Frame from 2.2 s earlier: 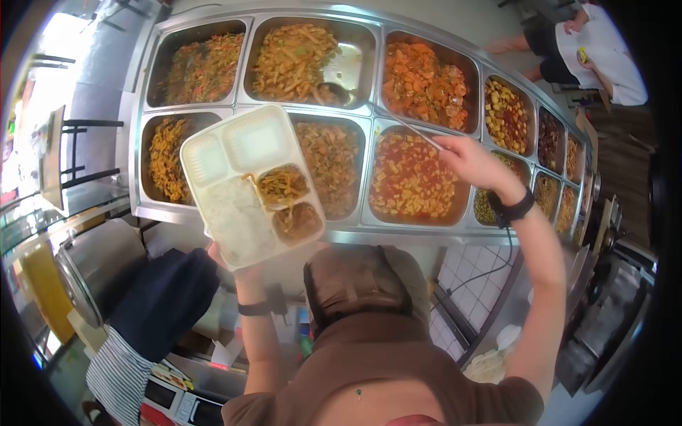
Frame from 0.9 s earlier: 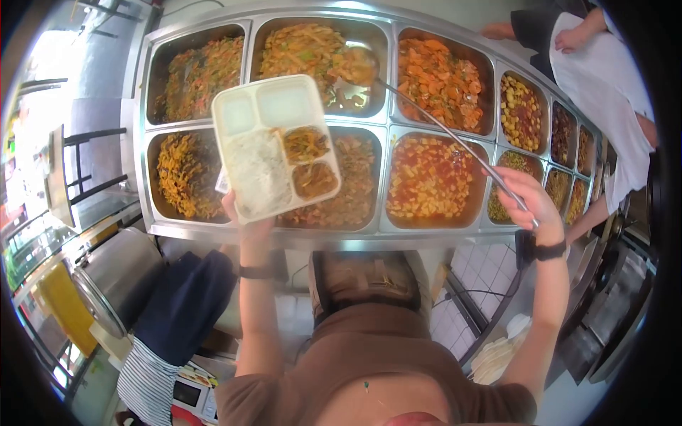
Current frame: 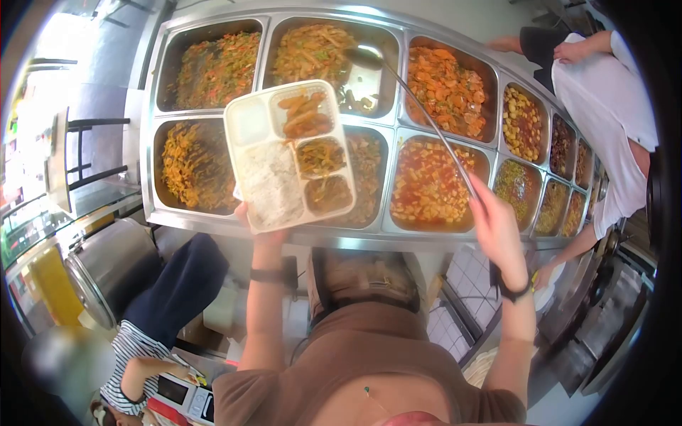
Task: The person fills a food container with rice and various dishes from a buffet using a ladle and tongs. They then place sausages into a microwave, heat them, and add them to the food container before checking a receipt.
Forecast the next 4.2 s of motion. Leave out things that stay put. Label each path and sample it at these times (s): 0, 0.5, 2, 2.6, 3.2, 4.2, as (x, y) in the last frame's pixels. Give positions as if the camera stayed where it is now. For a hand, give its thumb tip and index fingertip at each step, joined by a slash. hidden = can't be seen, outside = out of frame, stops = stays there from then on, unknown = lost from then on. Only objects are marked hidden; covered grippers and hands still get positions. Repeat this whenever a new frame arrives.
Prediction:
white compartment food container: (289, 155) (272, 173) (224, 220) (237, 232) (307, 200) (259, 240)
long metal ladle: (428, 117) (418, 151) (355, 193) (391, 205) (343, 222) (357, 201)
paper receipt: (237, 192) hidden hidden (211, 275) (261, 232) hidden
left hand: (243, 201)/(261, 172) (231, 221)/(245, 193) (206, 278)/(211, 244) (220, 282)/(225, 251) (269, 245)/(287, 215) (236, 289)/(239, 262)
right hand: (472, 199)/(471, 173) (452, 186)/(439, 180) (405, 231)/(396, 211) (452, 248)/(439, 236) (420, 306)/(412, 285) (400, 240)/(392, 227)

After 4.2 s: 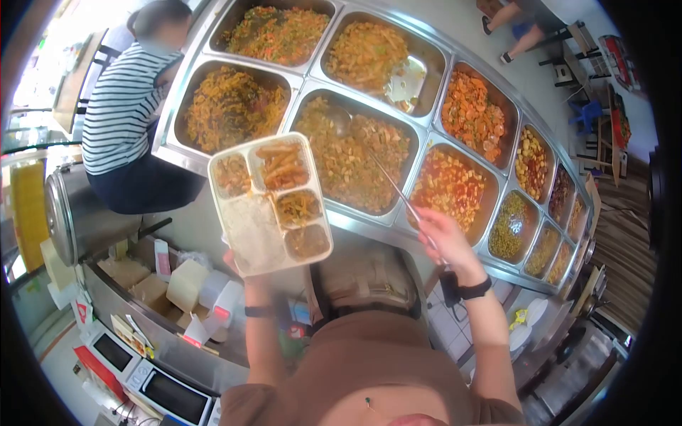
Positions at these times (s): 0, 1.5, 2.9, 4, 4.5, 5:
white compartment food container: (271, 202) (303, 296) outside outside outside outside
paper receipt: hidden (281, 321) outside hidden hidden hidden
left hand: (232, 247)/(241, 221) (303, 335)/(303, 298) outside/(438, 425) outside outside unknown
right hand: (424, 224)/(416, 212) (412, 245)/(405, 230) outside/(395, 425) outside outside outside

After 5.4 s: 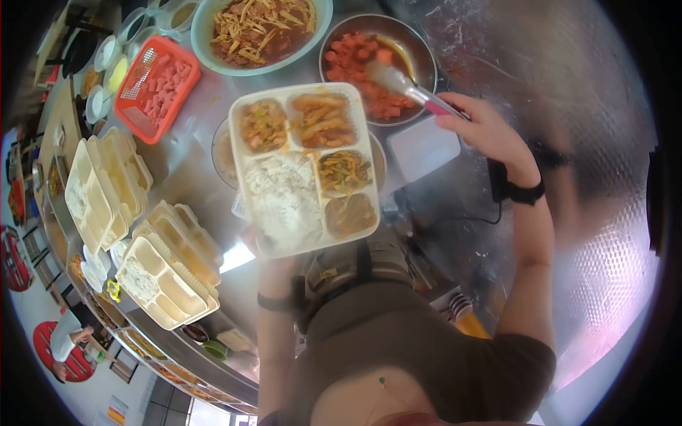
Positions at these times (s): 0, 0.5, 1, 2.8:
white compartment food container: (304, 168) (300, 178) (296, 186) (148, 362)
metal tongs with red grip: (418, 94) (429, 91) (367, 135) hidden
paper receipt: (239, 206) (237, 215) (233, 221) hidden
red sausage piece: hidden (298, 124) (293, 127) (133, 361)
left hand: (250, 224)/(267, 189) (248, 240)/(270, 194) (245, 244)/(262, 201) (169, 391)/(161, 378)
right hand: (440, 120)/(435, 105) (443, 108)/(443, 77) (437, 120)/(429, 83) (134, 328)/(136, 327)

